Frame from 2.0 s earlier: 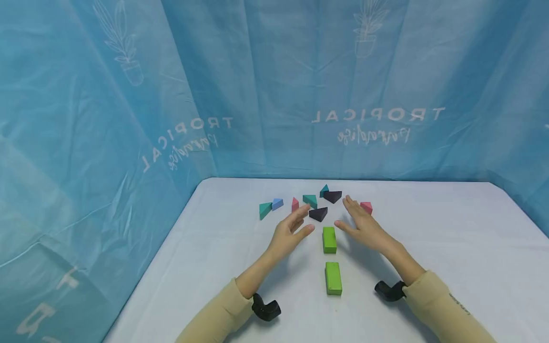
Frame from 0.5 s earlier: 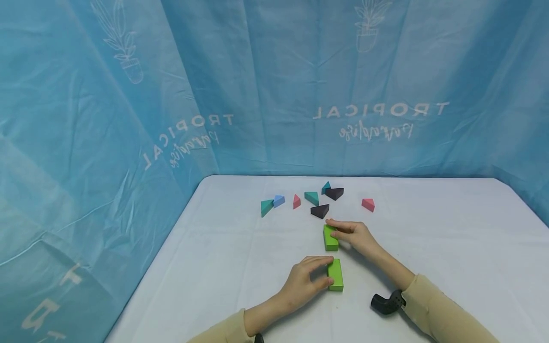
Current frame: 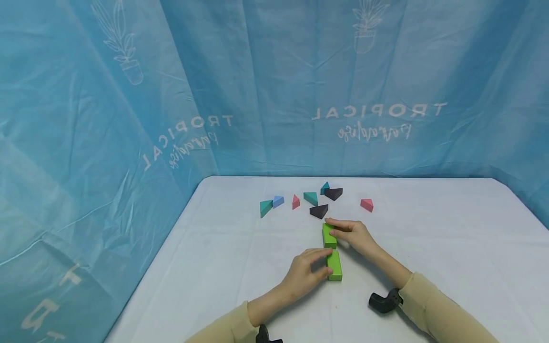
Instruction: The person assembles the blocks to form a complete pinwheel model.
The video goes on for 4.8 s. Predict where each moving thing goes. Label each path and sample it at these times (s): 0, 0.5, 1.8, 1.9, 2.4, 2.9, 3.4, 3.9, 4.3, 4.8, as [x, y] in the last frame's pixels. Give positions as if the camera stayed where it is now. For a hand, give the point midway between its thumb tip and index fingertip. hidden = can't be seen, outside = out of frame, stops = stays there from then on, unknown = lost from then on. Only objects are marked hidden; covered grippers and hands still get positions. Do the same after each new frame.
left hand: [327, 259] [326, 255] [326, 256] [325, 256] [322, 244] [327, 247] unknown
right hand: [321, 225] [321, 225] [323, 230] [323, 231] [335, 213] [373, 183] [366, 198] [361, 199] [354, 199] [359, 198]

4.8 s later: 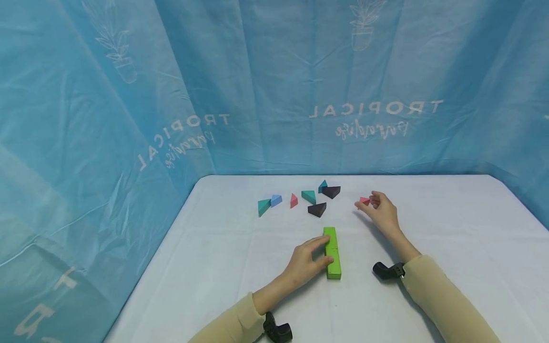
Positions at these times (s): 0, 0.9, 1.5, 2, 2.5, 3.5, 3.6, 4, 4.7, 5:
pink triangular block: [365, 201] [356, 203] [356, 203] [355, 204] [351, 204] [333, 216] [333, 216] [333, 216] [350, 209] [351, 209]
right hand: [357, 196] [350, 197] [346, 200] [347, 203] [347, 203] [344, 198] [340, 199] [327, 208] [349, 208] [349, 203]

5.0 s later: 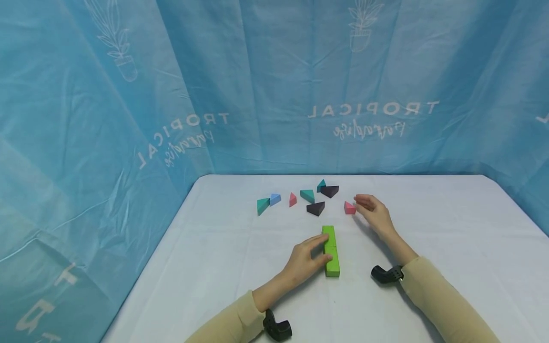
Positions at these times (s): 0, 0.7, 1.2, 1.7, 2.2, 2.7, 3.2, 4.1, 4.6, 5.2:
pink triangular block: [349, 208] [349, 204] [330, 209] [329, 214] [326, 219] [326, 221] stops
right hand: [347, 202] [338, 201] [321, 207] [318, 210] [317, 212] [316, 217] [317, 218] [327, 184] [324, 187] [323, 190]

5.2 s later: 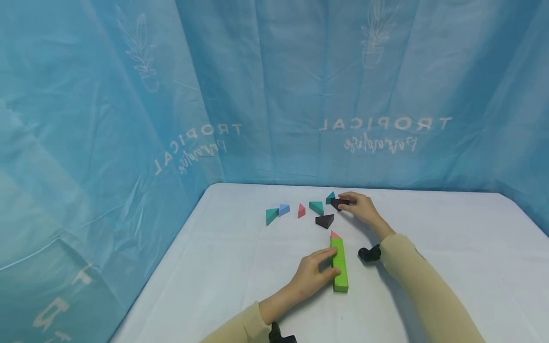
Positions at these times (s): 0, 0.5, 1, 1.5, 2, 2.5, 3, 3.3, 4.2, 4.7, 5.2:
black triangular block: [340, 204] [344, 196] [340, 201] [340, 213] [342, 222] [343, 232] stops
right hand: [332, 200] [338, 192] [335, 197] [337, 209] [338, 218] [338, 228] [339, 223] [336, 225] [333, 215] [328, 188] [327, 192]

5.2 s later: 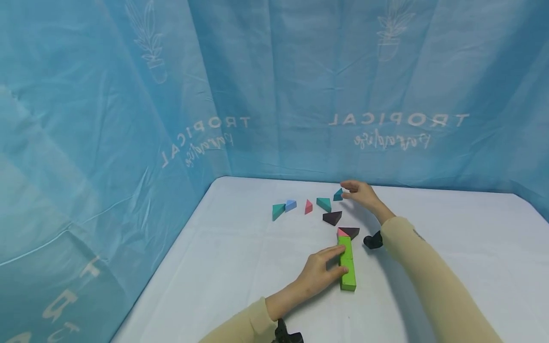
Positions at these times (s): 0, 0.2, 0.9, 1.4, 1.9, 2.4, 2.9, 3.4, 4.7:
small teal-blue triangular block: [339, 195] [339, 195] [338, 195] [338, 195] [345, 186] [352, 200] [347, 216] [344, 220] [344, 223]
right hand: [335, 189] [334, 189] [334, 189] [333, 189] [340, 180] [347, 194] [342, 209] [338, 212] [338, 218]

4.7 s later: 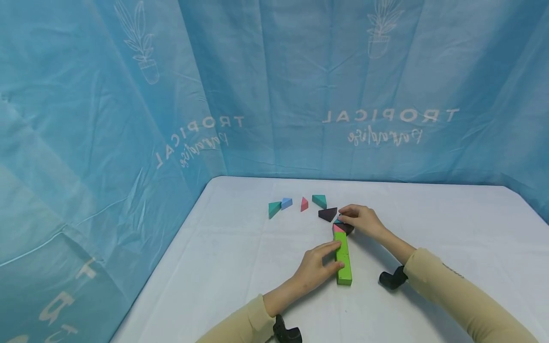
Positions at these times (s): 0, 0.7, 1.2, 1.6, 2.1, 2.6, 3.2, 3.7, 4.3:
black triangular block: [328, 214] [328, 214] [328, 214] [327, 212] [331, 205] [333, 202] [335, 201] [336, 208] [335, 209]
right hand: [333, 214] [334, 214] [325, 205] [324, 207] [327, 199] [328, 195] [328, 196] [327, 201] [325, 200]

